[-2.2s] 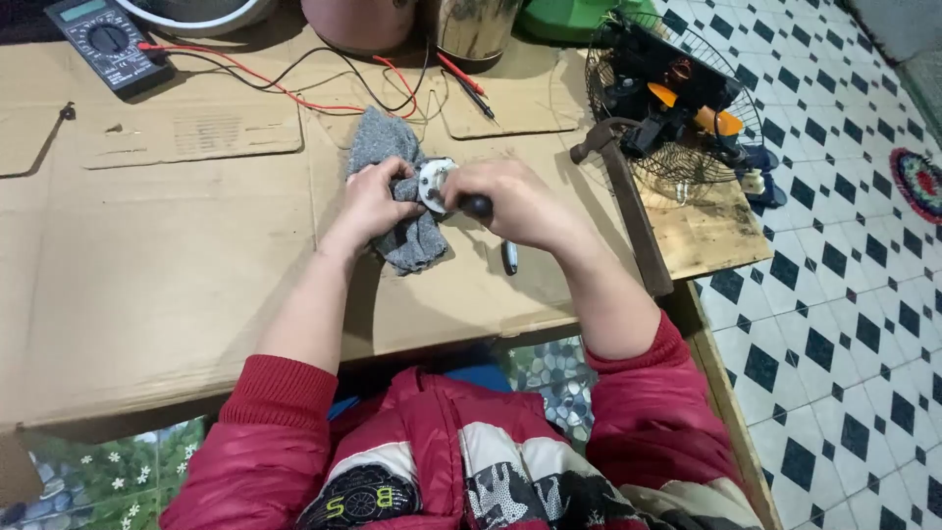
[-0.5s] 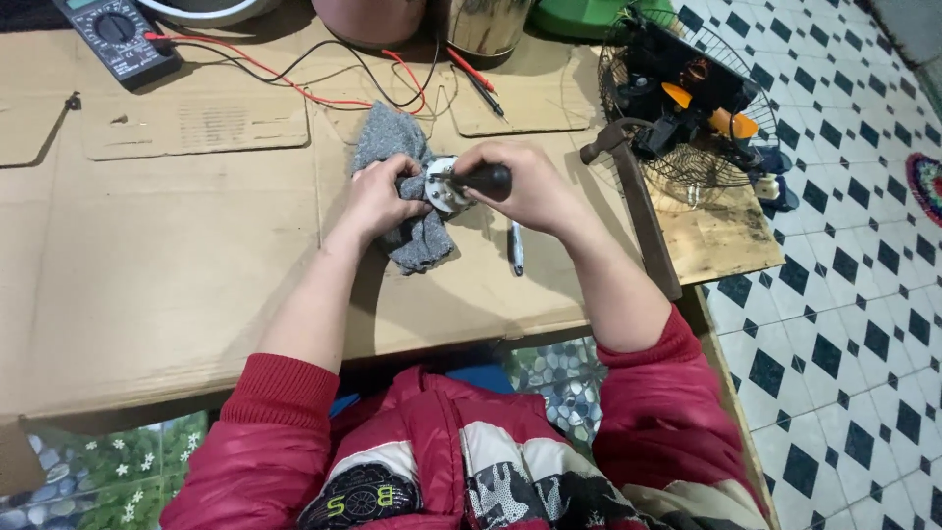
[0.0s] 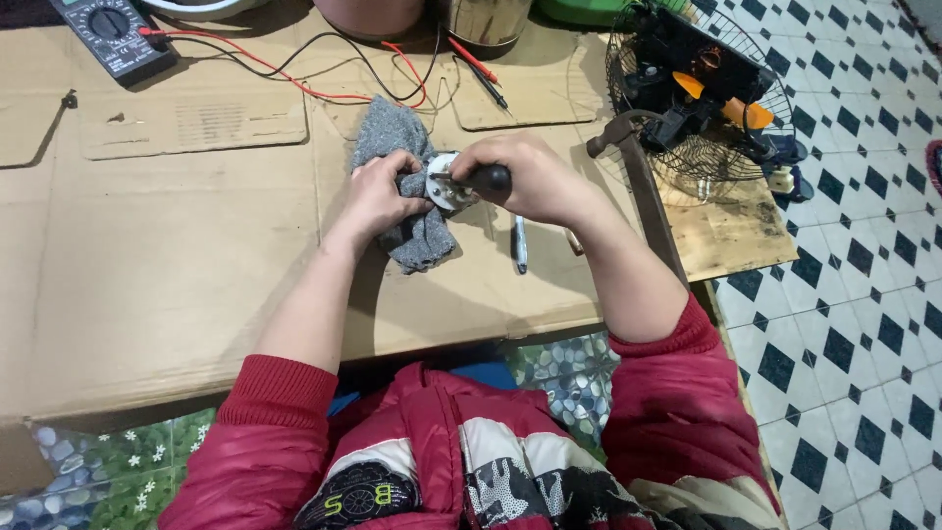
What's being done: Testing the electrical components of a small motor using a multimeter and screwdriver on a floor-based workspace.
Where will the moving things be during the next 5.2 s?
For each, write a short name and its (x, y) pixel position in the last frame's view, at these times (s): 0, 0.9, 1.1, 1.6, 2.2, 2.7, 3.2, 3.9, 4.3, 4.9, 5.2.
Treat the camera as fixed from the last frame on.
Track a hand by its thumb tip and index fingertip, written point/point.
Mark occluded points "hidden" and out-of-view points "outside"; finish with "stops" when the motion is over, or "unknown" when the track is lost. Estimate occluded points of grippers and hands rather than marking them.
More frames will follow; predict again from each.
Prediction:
black-handled screwdriver: (480, 178) (509, 202) (508, 205) (490, 185) (510, 166) (503, 158) (512, 160) (494, 141) (491, 138) (522, 147) (529, 179)
right hand: (478, 192)/(460, 179) (506, 211)/(490, 200) (508, 209)/(491, 208) (490, 199)/(473, 187) (505, 185)/(506, 154) (509, 175)/(490, 157) (496, 165)/(508, 155) (495, 162)/(487, 129) (494, 160)/(484, 128) (520, 167)/(513, 138) (537, 187)/(515, 183)

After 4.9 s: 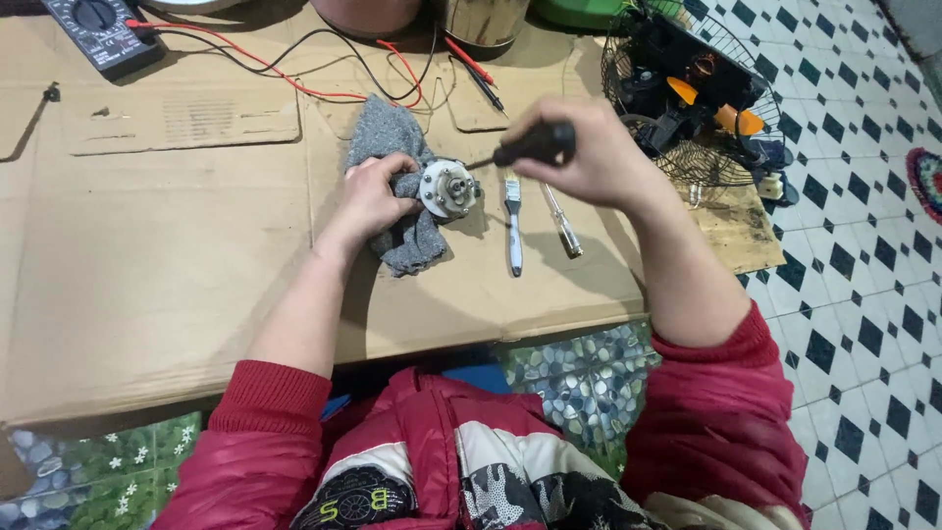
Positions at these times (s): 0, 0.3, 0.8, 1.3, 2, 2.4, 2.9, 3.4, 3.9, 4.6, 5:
black-handled screwdriver: (523, 149) (529, 181) (527, 175) (524, 174) (506, 154) (517, 137) (519, 216) (521, 217) (524, 214) (505, 185) (495, 193)
right hand: (519, 168)/(513, 139) (536, 189)/(515, 185) (522, 178)/(510, 194) (525, 177)/(506, 191) (516, 175)/(488, 155) (498, 134)/(527, 133) (513, 226)/(510, 204) (518, 226)/(512, 217) (521, 222)/(514, 219) (490, 194)/(500, 164) (475, 202)/(487, 179)

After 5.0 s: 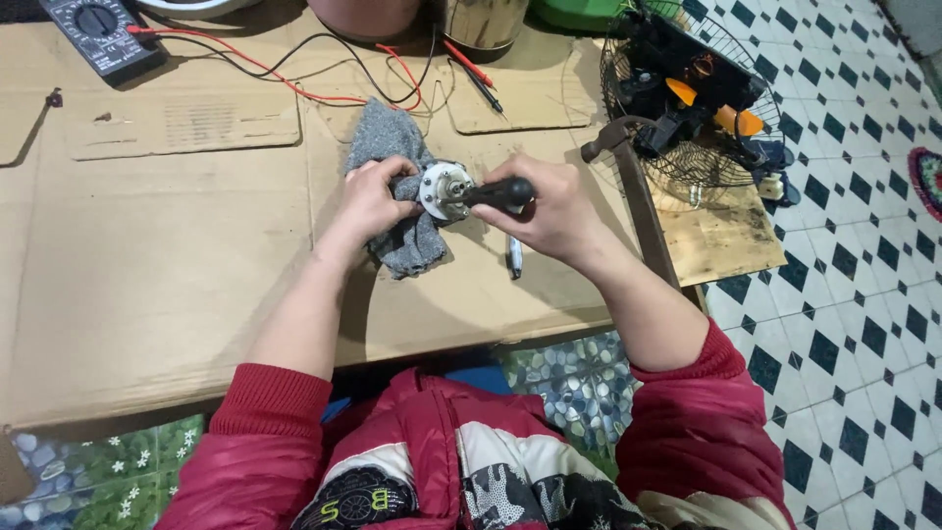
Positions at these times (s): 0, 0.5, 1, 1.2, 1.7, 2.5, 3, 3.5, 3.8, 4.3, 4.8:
black-handled screwdriver: (492, 194) (480, 191) (466, 185) (462, 189) (459, 177) (464, 184) (475, 178) (473, 186) (461, 165) (437, 174) (611, 141)
right hand: (472, 204)/(484, 181) (450, 192)/(484, 183) (449, 201)/(457, 174) (436, 199)/(462, 182) (426, 186)/(469, 184) (435, 192)/(471, 193) (473, 189)/(459, 168) (485, 193)/(458, 189) (469, 172)/(443, 175) (452, 197)/(420, 169) (601, 154)/(629, 134)

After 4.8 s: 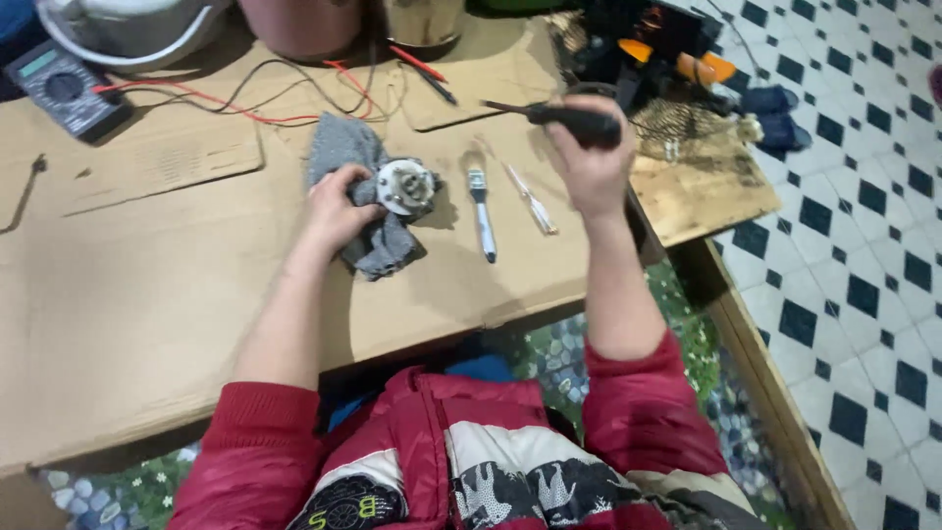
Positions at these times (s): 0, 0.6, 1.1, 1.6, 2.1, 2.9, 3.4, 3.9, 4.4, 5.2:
black-handled screwdriver: (556, 116) (619, 183) (571, 204) stops
clear-handled tester screwdriver: (530, 199) (530, 199) (517, 171) (552, 186) (453, 186) (391, 170) (398, 170) (396, 188) (408, 198) (402, 146)
right hand: (544, 132)/(567, 106) (598, 205)/(591, 197) (509, 201)/(511, 199) (561, 194)/(565, 181) (458, 192)/(452, 175) (406, 181)/(396, 169) (384, 169)/(404, 176) (405, 200)/(397, 190) (407, 203)/(403, 209) (411, 161)/(403, 145)

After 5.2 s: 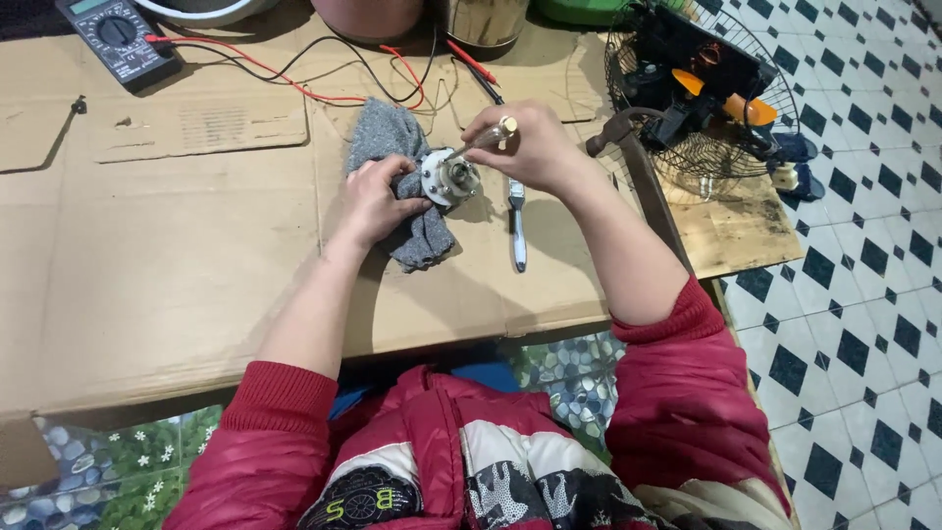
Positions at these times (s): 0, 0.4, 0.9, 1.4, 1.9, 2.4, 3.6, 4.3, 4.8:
clear-handled tester screwdriver: (484, 138) (485, 135) (525, 148) (518, 155) (522, 156) (517, 130) (525, 186) (518, 182) (500, 196)
right hand: (470, 155)/(466, 138) (443, 130)/(475, 160) (514, 162)/(507, 140) (493, 164)/(499, 154) (502, 164)/(505, 154) (506, 148)/(498, 129) (504, 192)/(507, 184) (495, 184)/(506, 176) (477, 201)/(472, 197)

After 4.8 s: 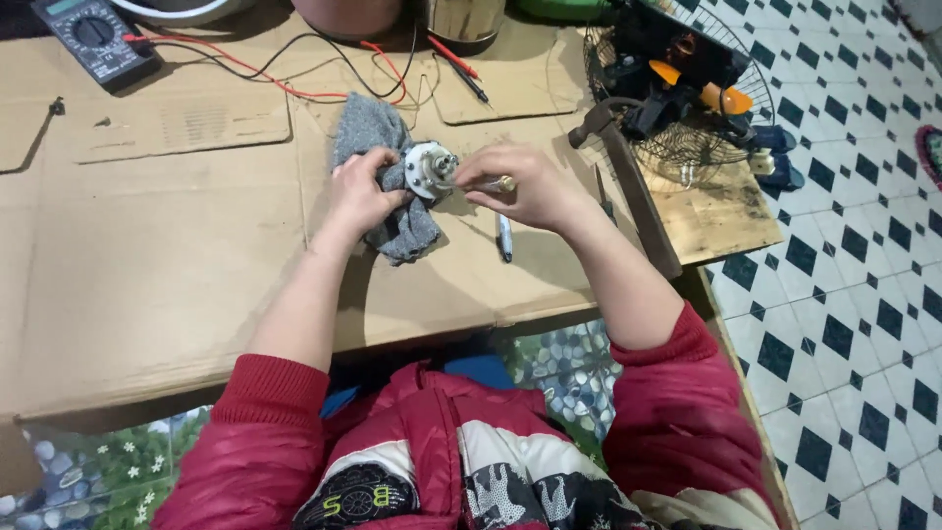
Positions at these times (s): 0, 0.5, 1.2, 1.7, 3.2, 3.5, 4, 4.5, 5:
clear-handled tester screwdriver: (487, 184) (482, 180) (478, 176) (478, 183) (471, 167) (487, 218) (572, 183) (597, 230) (597, 230)
small round white motor: (431, 169) (431, 175) (430, 174) (430, 176) (429, 179) (432, 173) (439, 178) (444, 193) (444, 193)
gray cloth rag: (383, 177) (383, 180) (385, 179) (384, 182) (382, 186) (383, 182) (388, 184) (388, 200) (388, 200)
left hand: (406, 204)/(392, 171) (407, 205)/(394, 171) (407, 205)/(395, 172) (409, 205)/(397, 172) (407, 208)/(394, 174) (409, 202)/(396, 169) (415, 205)/(401, 170) (277, 113)/(265, 101) (82, 38)/(39, 21)
right hand: (465, 190)/(459, 186) (470, 187)/(458, 187) (465, 188)/(454, 186) (466, 190)/(453, 190) (449, 179)/(454, 165) (469, 202)/(477, 202) (558, 175)/(552, 169) (559, 187)/(550, 178) (569, 186)/(563, 176)

